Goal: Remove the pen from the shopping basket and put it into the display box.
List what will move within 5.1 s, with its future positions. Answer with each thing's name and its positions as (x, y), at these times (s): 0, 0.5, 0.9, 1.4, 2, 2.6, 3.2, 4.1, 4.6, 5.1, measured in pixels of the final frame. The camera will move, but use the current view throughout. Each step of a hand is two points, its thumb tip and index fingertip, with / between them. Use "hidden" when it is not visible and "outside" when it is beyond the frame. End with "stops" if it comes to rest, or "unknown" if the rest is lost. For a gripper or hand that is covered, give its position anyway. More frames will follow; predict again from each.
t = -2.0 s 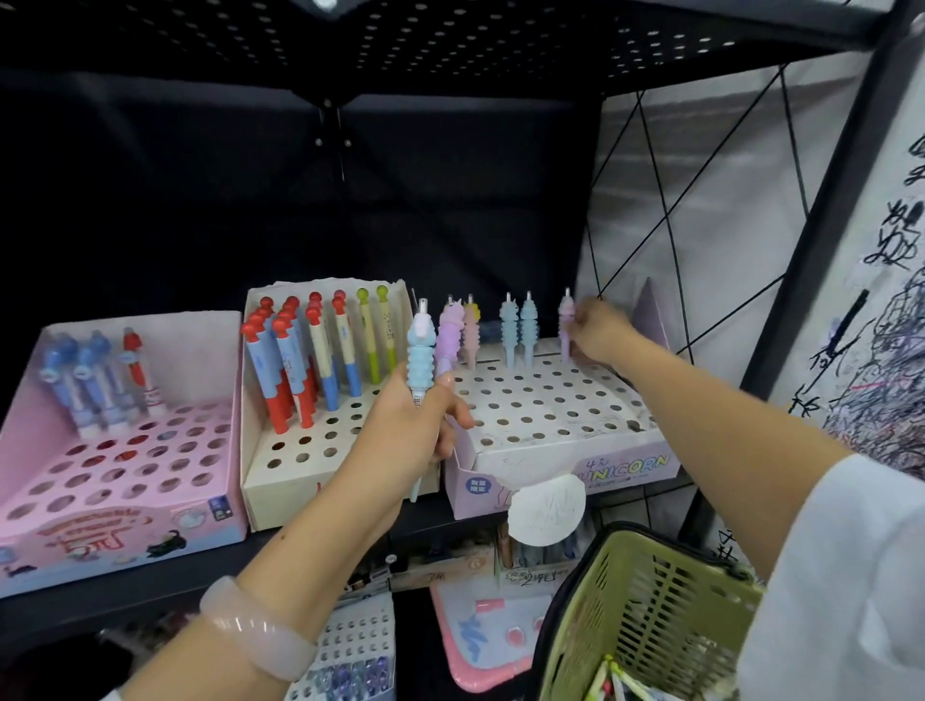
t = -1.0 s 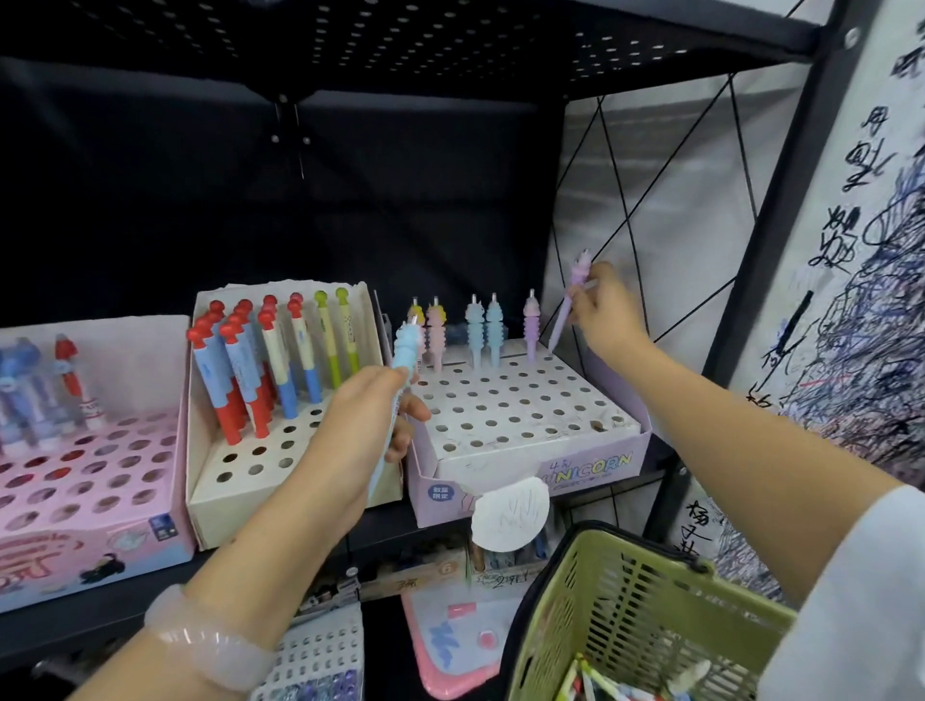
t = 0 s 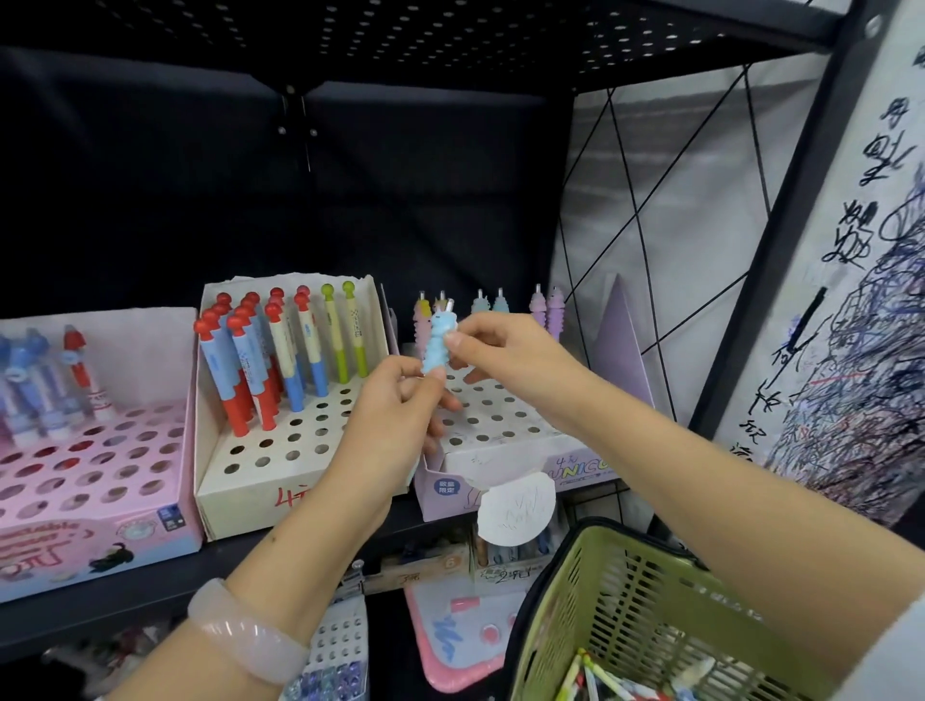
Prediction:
blue unicorn pen: (435, 354) (533, 298) (530, 300) (526, 311) (517, 328) stops
white and blue pen with red ball top: hidden hidden hidden hidden hidden hidden hidden hidden (705, 666) (614, 553)
green pen with ball top: hidden hidden hidden hidden hidden hidden hidden hidden (694, 636) (597, 524)
white and blue pen with pink ball top: hidden hidden hidden hidden hidden hidden hidden hidden (718, 587) (608, 442)
white and blue pen with red ball top: hidden hidden hidden hidden hidden hidden hidden hidden (649, 672) (545, 607)
left hand: (435, 362)/(441, 364) (424, 372)/(424, 327) (417, 376)/(424, 334) (423, 382)/(429, 337) (424, 381)/(436, 340) (624, 700)/(635, 660) (596, 697)/outside (580, 692)/outside outside/(638, 639) (614, 620)/(625, 605)
right hand: (441, 331)/(435, 345) (542, 258)/(551, 264) (534, 270)/(542, 274) (530, 288)/(540, 301) (540, 334)/(533, 338) (668, 678)/(657, 679) outside (541, 700)/outside (637, 642)/(633, 635) (525, 545)/(504, 520)

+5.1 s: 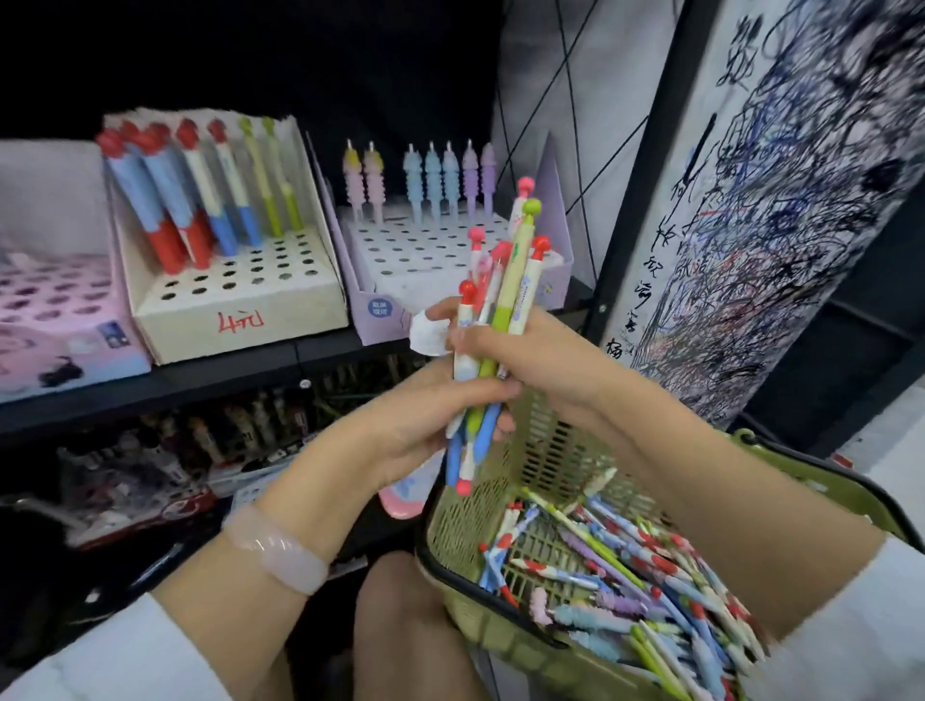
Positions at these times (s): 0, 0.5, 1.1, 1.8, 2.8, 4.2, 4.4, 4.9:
white and blue pen with red ball top: (517, 332) (264, 272) (226, 163) (231, 181) hidden hidden hidden hidden
green pen with ball top: (504, 311) outside outside outside (86, 114) (120, 136) (81, 94) (81, 94)
white and blue pen with pink ball top: (513, 238) (158, 154) outside outside (65, 179) (78, 189) (94, 202) (198, 103)
white and blue pen with red ball top: (473, 437) (240, 393) (95, 324) (88, 342) (136, 327) (142, 338) (147, 339) (117, 336)
red and white retractable pen: (488, 296) (198, 240) (14, 220) (17, 241) (79, 223) (95, 246) (98, 249) (56, 242)
white and blue pen with pink ball top: (473, 282) (165, 221) outside outside (31, 183) (56, 209) (56, 203) (1, 195)
white and blue pen with red ball top: (461, 379) (190, 334) (16, 299) (15, 322) (69, 284) (83, 303) (87, 302) (49, 303)
left hand: (517, 386)/(525, 372) (264, 308)/(289, 300) (101, 261)/(142, 271) (94, 289)/(127, 291) (148, 264)/(172, 265) (154, 281)/(171, 280) (157, 284)/(172, 285) (130, 284)/(138, 298)
right hand: (444, 332)/(426, 313) (188, 253)/(175, 296) (235, 99)/(225, 139) (221, 172)/(232, 196) (222, 96)/(210, 129) (222, 149)/(234, 183) (121, 200)/(136, 229) (202, 111)/(194, 123)

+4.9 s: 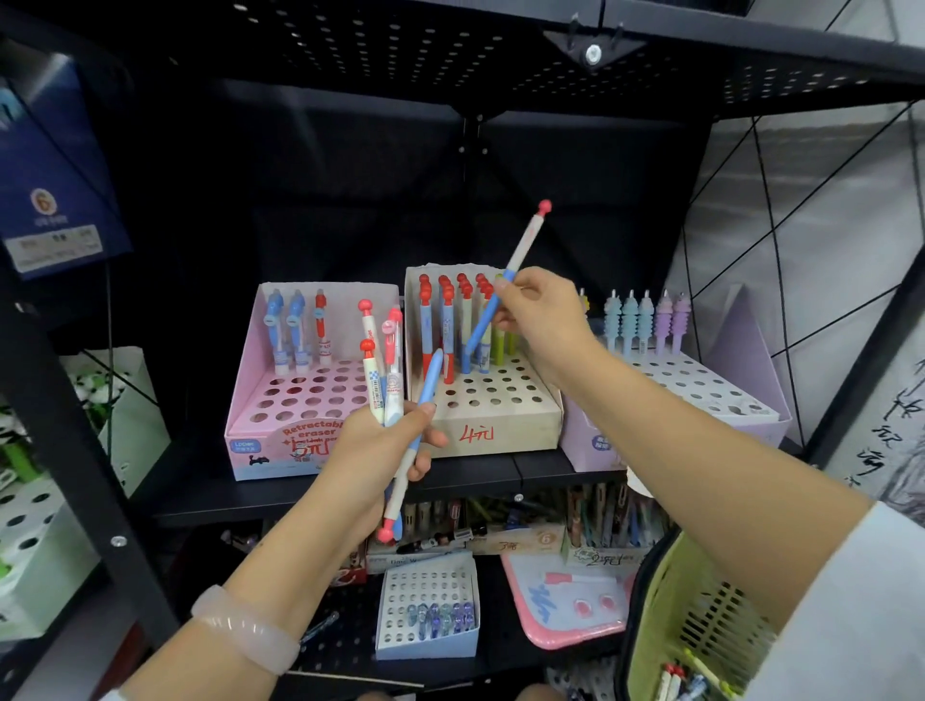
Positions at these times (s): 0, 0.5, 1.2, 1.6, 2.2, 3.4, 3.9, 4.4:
white and blue pen with pink ball top: (507, 280) (478, 319) (487, 318) hidden hidden hidden hidden hidden
white and blue pen with red ball top: (413, 442) (412, 442) (436, 428) (491, 340) (462, 372) (488, 334) hidden hidden
red and white retractable pen: (393, 369) (389, 365) (407, 356) (396, 357) (384, 339) (412, 362) (375, 287) (344, 321)
white and blue pen with pink ball top: (373, 335) (367, 330) (385, 326) (385, 324) (369, 314) (384, 347) (279, 344) (249, 348)
white and blue pen with red ball top: (379, 412) (373, 412) (393, 406) (390, 416) (384, 403) (385, 424) (281, 414) (243, 441)
left hand: (430, 403)/(431, 414) (428, 400)/(435, 412) (446, 385)/(453, 399) (440, 381)/(446, 401) (430, 369)/(438, 386) (416, 382)/(417, 410) (303, 374)/(320, 378) (261, 406)/(275, 391)
right hand: (495, 279)/(490, 288) (470, 331)/(472, 340) (441, 367)/(438, 388) (509, 292)/(498, 312) (495, 351)/(488, 336) (483, 333)/(495, 345) (402, 233)/(399, 238) (341, 294)/(353, 297)

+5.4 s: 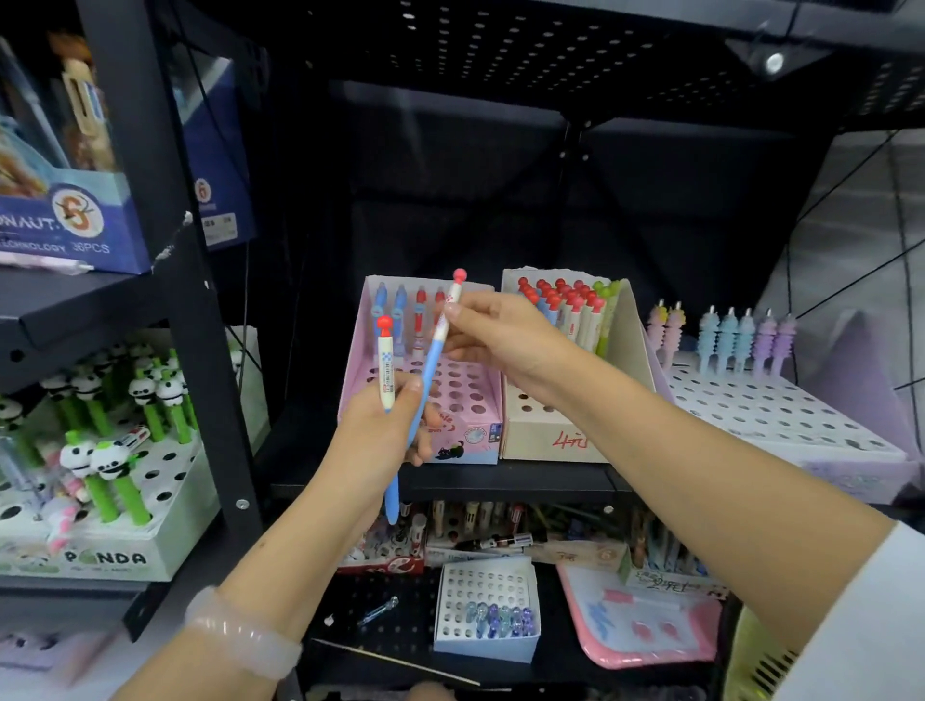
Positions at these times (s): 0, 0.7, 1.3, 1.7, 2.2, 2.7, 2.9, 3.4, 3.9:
white and blue pen with pink ball top: (435, 351) (568, 349) stops
white and blue pen with red ball top: (387, 409) (466, 431) (527, 359) (616, 329) (585, 348) stops
left hand: (414, 373)/(435, 387) (478, 392)/(490, 405) (528, 371)/(550, 365) (538, 401)/(539, 360) (604, 439)/(618, 407) (817, 687)/(827, 658) outside/(831, 691) outside/(835, 700) outside/(870, 678)
right hand: (444, 308)/(431, 323) (564, 334)/(573, 343) (540, 328)/(533, 340) (626, 298)/(627, 311) (630, 355)/(629, 353) outside outside outside outside

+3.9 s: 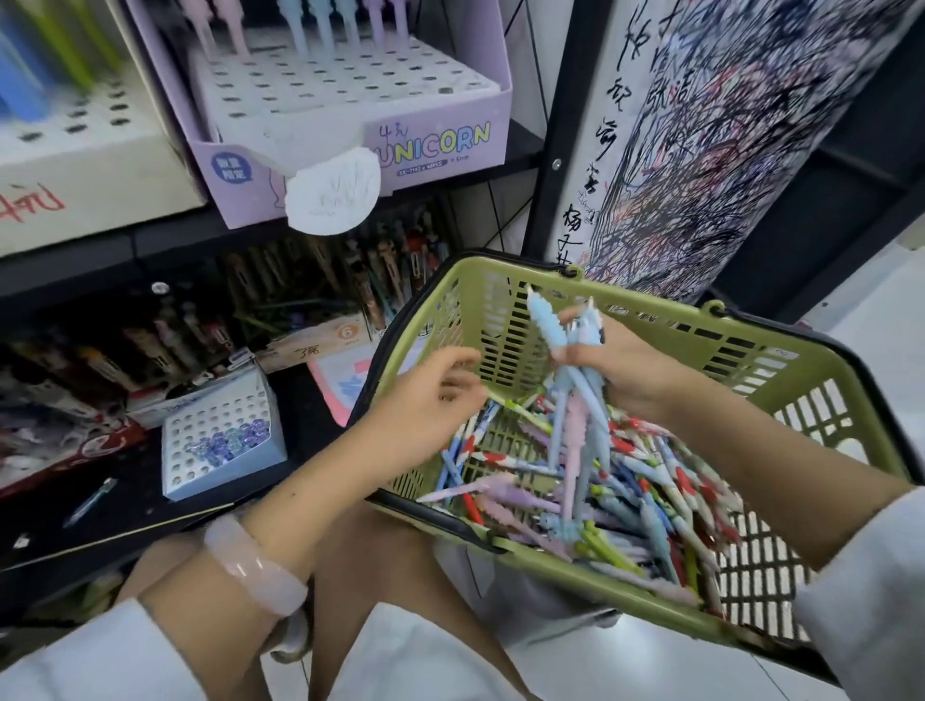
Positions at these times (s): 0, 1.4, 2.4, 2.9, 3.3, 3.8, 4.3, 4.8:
blue unicorn pen: hidden (222, 190) (145, 46) (134, 43) outside outside (332, 1) outside
blue unicorn pen: hidden (85, 6) outside outside outside outside outside outside
blue unicorn pen: hidden (207, 331) (139, 179) (132, 184) (143, 173) (142, 189) (147, 192) (160, 182)
pink unicorn pen: (572, 455) (164, 287) (96, 151) (90, 158) (99, 153) (101, 160) (104, 169) (120, 159)
pink unicorn pen: hidden (48, 25) outside outside outside outside outside outside
blue unicorn pen: hidden (28, 75) outside outside outside outside outside outside
left hand: (489, 380)/(489, 344) (219, 140)/(213, 112) (121, 23)/(115, 6) (107, 27)/(114, 11) (119, 5)/outside (124, 25)/(126, 20) (132, 37)/(136, 27) (138, 5)/outside
right hand: (545, 360)/(547, 329) outside outside/(317, 7) outside outside outside (321, 11)/(339, 35) outside

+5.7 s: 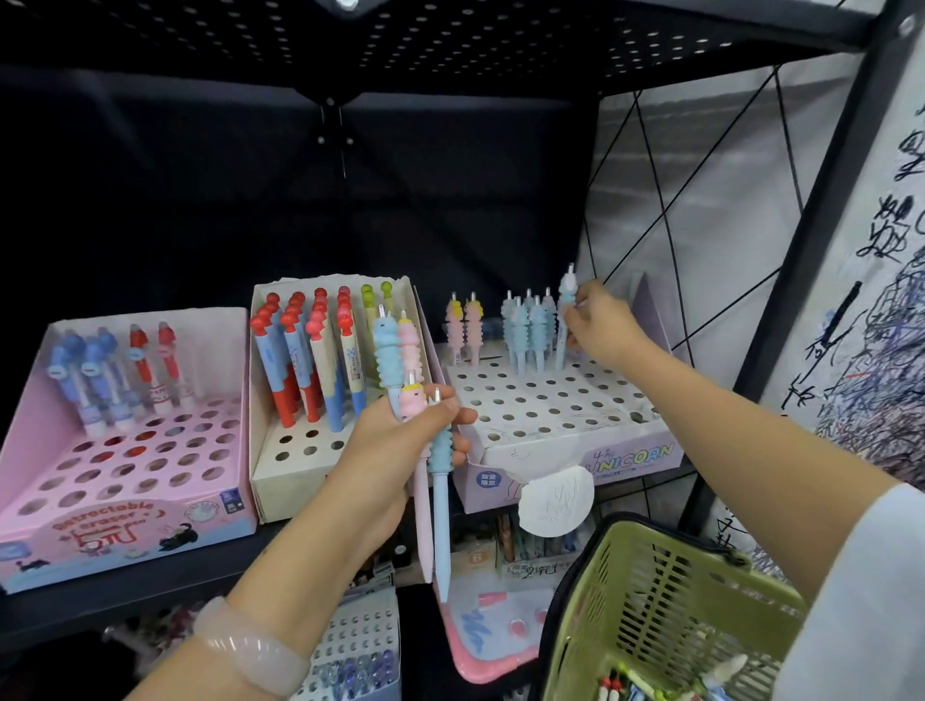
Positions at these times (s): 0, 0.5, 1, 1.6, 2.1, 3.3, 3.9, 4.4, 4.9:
blue unicorn pen: (441, 499) (439, 480) (474, 432) (544, 330) hidden (530, 355) (530, 355) (530, 355) hidden
pink unicorn pen: (421, 480) (411, 468) (418, 464) (416, 481) (420, 479) (502, 314) (492, 338) (491, 323) hidden
pink unicorn pen: (410, 356) (379, 356) (380, 352) (397, 366) (403, 367) (405, 396) (404, 390) (523, 293) (467, 321)
blue unicorn pen: (392, 383) (363, 383) (365, 381) (378, 389) (389, 389) (382, 401) (380, 395) (391, 390) (371, 391)
left hand: (456, 397)/(457, 391) (428, 382)/(433, 386) (428, 375)/(432, 374) (440, 384)/(428, 405) (440, 374)/(438, 403) (409, 386)/(431, 408) (406, 380)/(431, 398) (414, 376)/(434, 395) (375, 390)/(403, 398)
right hand: (563, 303)/(571, 306) (480, 339)/(490, 351) (446, 401)/(454, 402) (548, 313)/(554, 312) (476, 349)/(474, 345) (496, 283)/(512, 266) (467, 285)/(468, 284) (540, 257)/(532, 272) (466, 298)/(472, 312)

